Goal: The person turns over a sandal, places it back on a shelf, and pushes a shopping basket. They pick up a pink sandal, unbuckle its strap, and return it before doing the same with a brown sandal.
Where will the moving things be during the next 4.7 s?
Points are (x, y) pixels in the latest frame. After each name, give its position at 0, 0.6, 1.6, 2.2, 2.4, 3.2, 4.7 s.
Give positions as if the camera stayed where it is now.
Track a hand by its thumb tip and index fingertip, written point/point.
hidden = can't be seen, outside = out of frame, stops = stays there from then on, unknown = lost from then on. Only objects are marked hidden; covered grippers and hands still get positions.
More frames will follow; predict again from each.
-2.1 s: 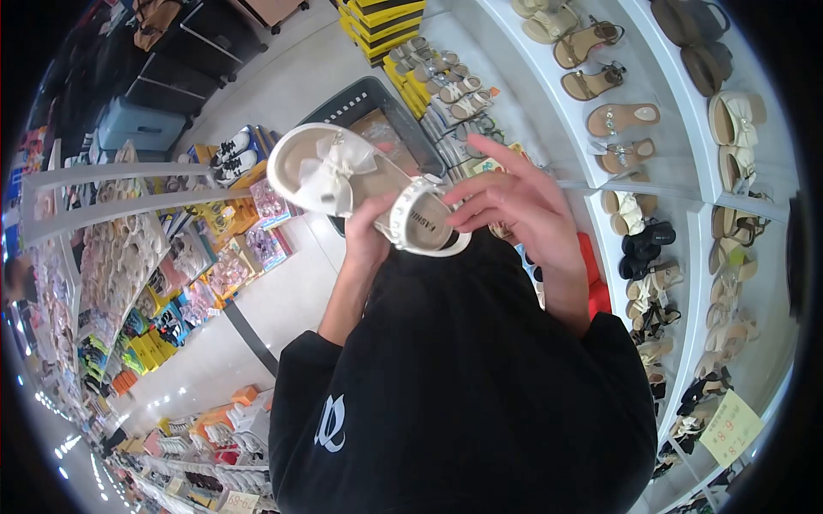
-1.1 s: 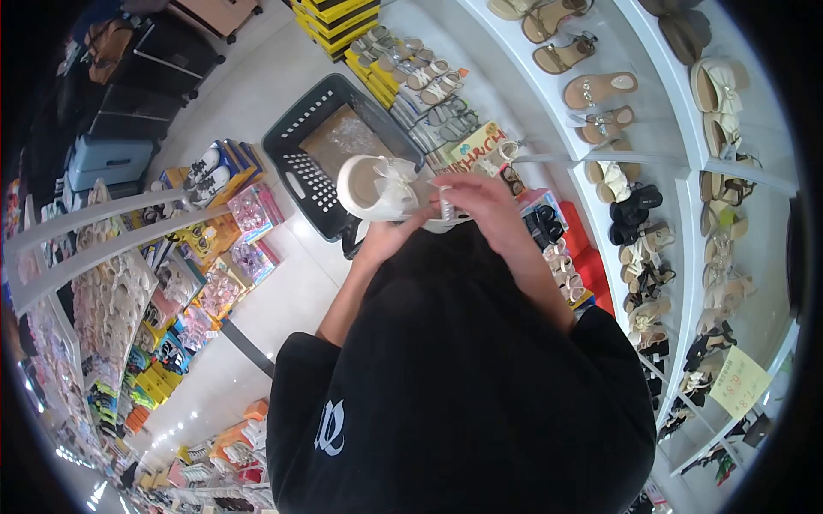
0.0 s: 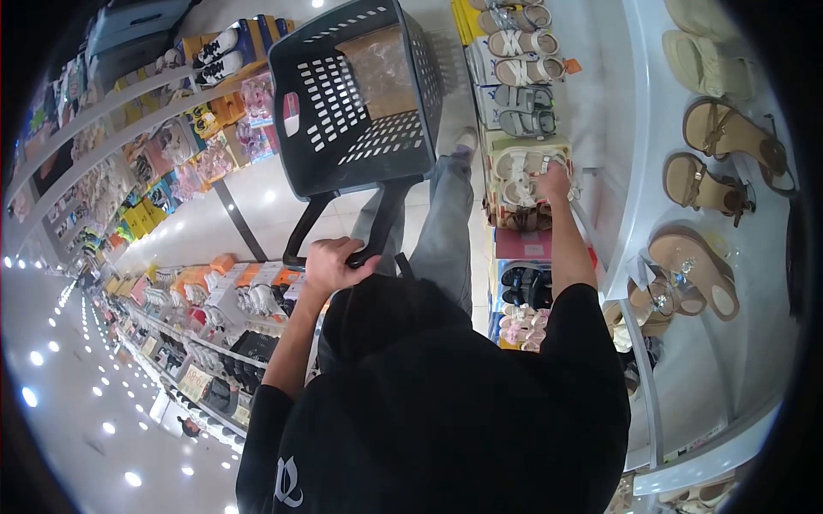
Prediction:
dark gray wheeled shopping basket: (358, 100) (246, 205) (177, 262) (185, 255) (187, 255) (187, 255) (179, 250)
left hand: (376, 257)/(360, 250) (375, 264)/(359, 246) (305, 260)/(311, 248) (304, 258)/(313, 245) (304, 256)/(312, 245) (304, 255)/(310, 246) (313, 240)/(315, 231)
right hand: (539, 175)/(545, 168) (443, 205)/(456, 189) (336, 262)/(342, 237) (343, 259)/(348, 230) (342, 260)/(345, 232) (338, 262)/(344, 232) (352, 238)/(353, 208)

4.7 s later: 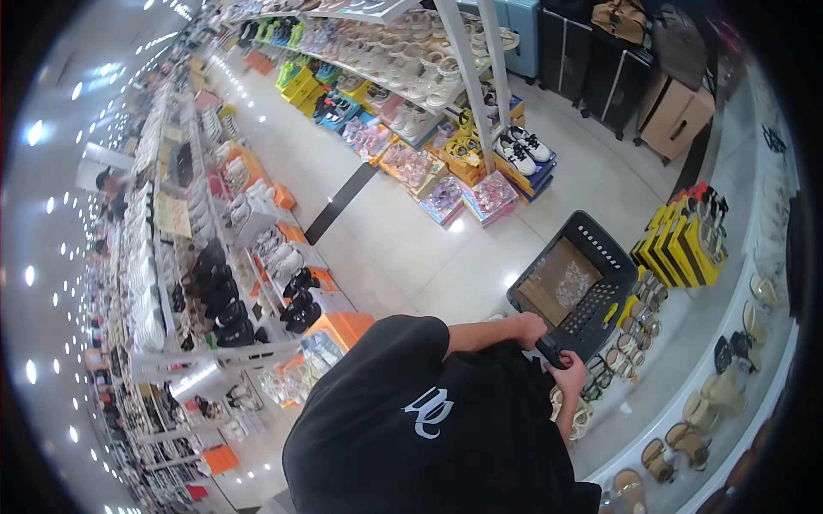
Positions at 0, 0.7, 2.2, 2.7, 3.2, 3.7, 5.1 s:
dark gray wheeled shopping basket: (571, 283) (600, 270) (617, 243) (613, 242) (607, 237) stops
left hand: (526, 342)/(528, 338) (577, 329)/(577, 325) (591, 258)/(594, 262) (587, 262)/(590, 262) (580, 264)/(582, 262) (587, 269)/(588, 264) (595, 270)/(595, 266)
right hand: (546, 365)/(562, 354) (593, 350)/(606, 339) (609, 284)/(617, 284) (675, 363)/(670, 366) unknown

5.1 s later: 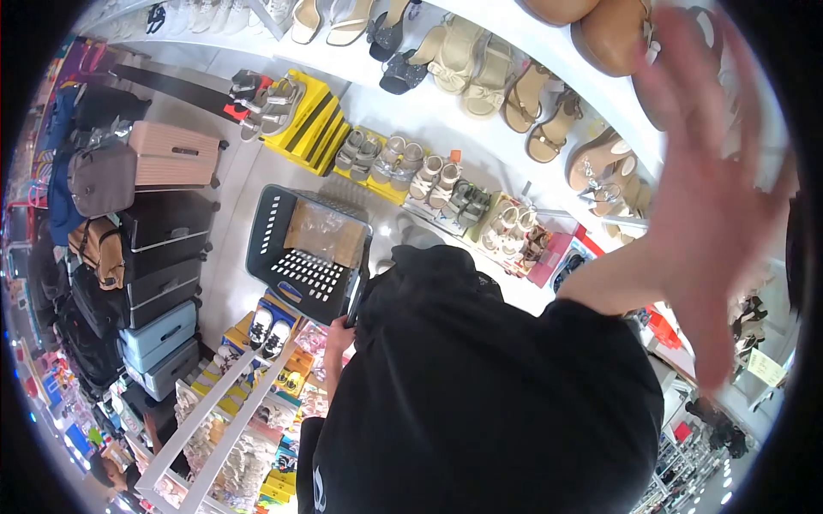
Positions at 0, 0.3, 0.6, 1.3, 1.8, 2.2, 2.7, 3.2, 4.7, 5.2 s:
brown heeled sandal with buckle strap: (527, 96) (527, 96) (527, 96) (520, 96) (527, 116) (366, 259) (307, 369) (299, 404) (332, 415) (326, 410)
left hand: (355, 324)/(350, 316) (356, 322)/(352, 321) (355, 326)/(352, 322) (356, 323)/(351, 323) (360, 324)/(349, 319) (333, 308)/(322, 295) (299, 370)/(301, 367) (313, 383)/(295, 374) (318, 375)/(328, 373) (339, 395)/(338, 386)
right hand: (664, 336)/(734, 243) (499, 153)/(499, 140) (530, 103)/(551, 102) (517, 68)/(533, 85) (530, 86)/(543, 90) (390, 239)/(388, 223) (334, 348)/(335, 317) (341, 369)/(331, 343) (378, 368)/(373, 354) (373, 370)/(362, 346)

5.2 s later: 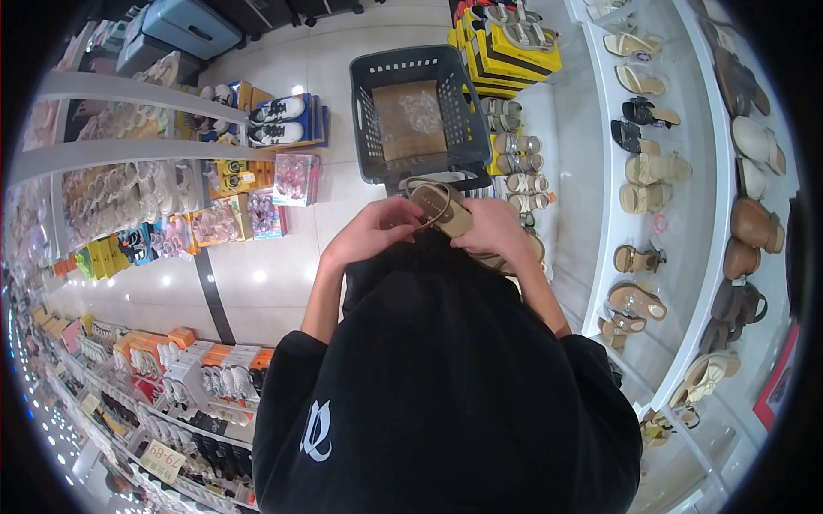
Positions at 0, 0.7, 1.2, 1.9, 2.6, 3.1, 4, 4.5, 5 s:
brown heeled sandal with buckle strap: (458, 222) (466, 214) (468, 218) (464, 221) (463, 223) (463, 223) (459, 220) (462, 215) (456, 202)
left hand: (410, 227)/(421, 219) (409, 207)/(416, 203) (410, 210)/(410, 207) (407, 206)/(419, 202) (419, 206)/(421, 213) (429, 206)/(434, 205) (436, 232)/(432, 222) (437, 230)/(431, 220) (435, 217)/(424, 230)
right hand: (457, 245)/(468, 216) (456, 231)/(473, 201) (459, 231)/(474, 199) (452, 238)/(479, 221) (451, 240)/(464, 215) (451, 241)/(462, 212) (447, 227)/(468, 213) (448, 224)/(469, 210) (445, 209)/(466, 193)

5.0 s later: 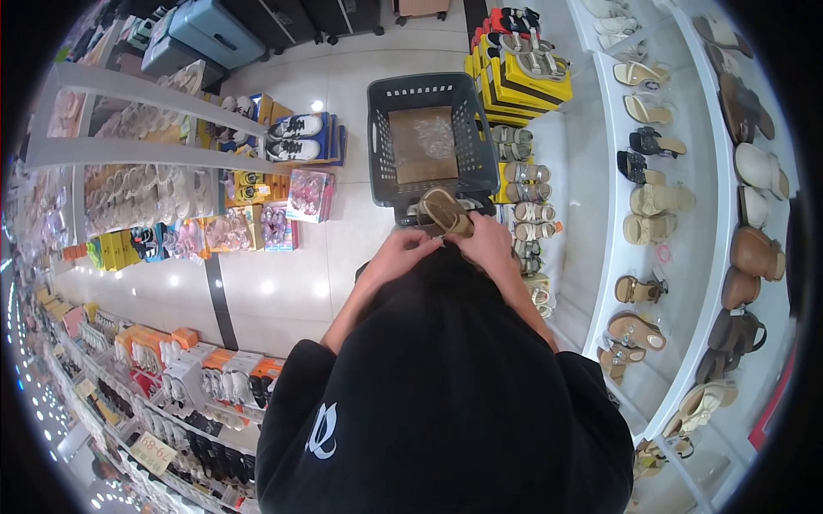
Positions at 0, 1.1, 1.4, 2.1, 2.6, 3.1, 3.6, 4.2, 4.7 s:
brown heeled sandal with buckle strap: (458, 230) (461, 229) (461, 230) (462, 231) (461, 227) (457, 236) (457, 242) stops
left hand: (437, 243)/(426, 255) (431, 240)/(416, 241) (431, 238)/(416, 240) (428, 239)/(413, 240) (434, 233)/(427, 231) (428, 225)/(416, 227) (419, 221)/(413, 232) (414, 211)/(417, 222) (419, 218)/(421, 215)
right hand: (448, 236)/(470, 221) (459, 214)/(472, 204) (460, 213)/(472, 204) (460, 216)/(472, 204) (462, 214)/(473, 203) (456, 225)/(467, 221) (451, 233)/(464, 224) stops

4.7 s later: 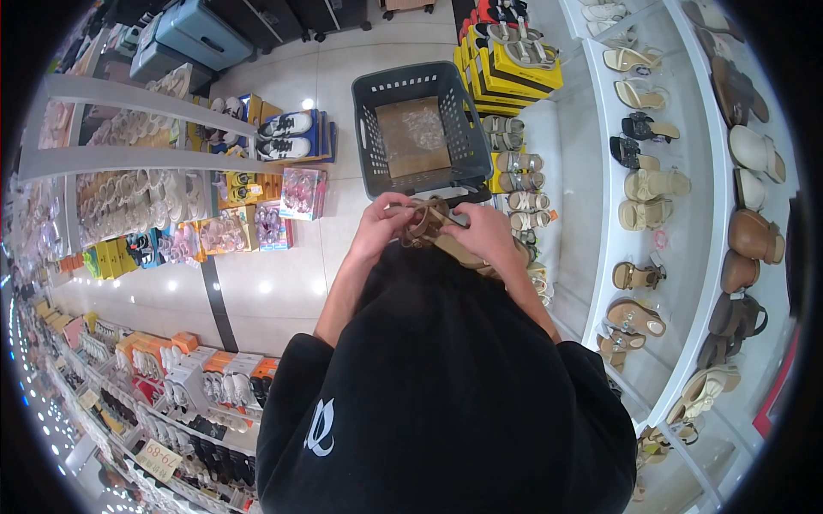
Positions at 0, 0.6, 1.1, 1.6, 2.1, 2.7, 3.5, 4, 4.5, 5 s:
brown heeled sandal with buckle strap: (453, 238) (456, 232) (456, 230) (454, 232) (454, 234) (455, 234) (459, 230) (466, 237) (530, 249) (641, 267)
left hand: (409, 209)/(411, 206) (426, 226)/(418, 212) (406, 214)/(405, 210) (407, 199)/(410, 190) (398, 194)/(405, 191) (402, 221)/(407, 194) (377, 177)/(392, 188) (424, 205)/(419, 189) (484, 214)/(477, 199) (427, 208)/(415, 194)
right hand: (444, 229)/(458, 213) (446, 222)/(463, 212) (443, 220)/(462, 211) (443, 221)/(461, 212) (444, 223)/(460, 216) (445, 224)/(460, 214) (453, 222)/(468, 217) (450, 231)/(467, 219) (517, 252)/(536, 240) (650, 248)/(647, 258)

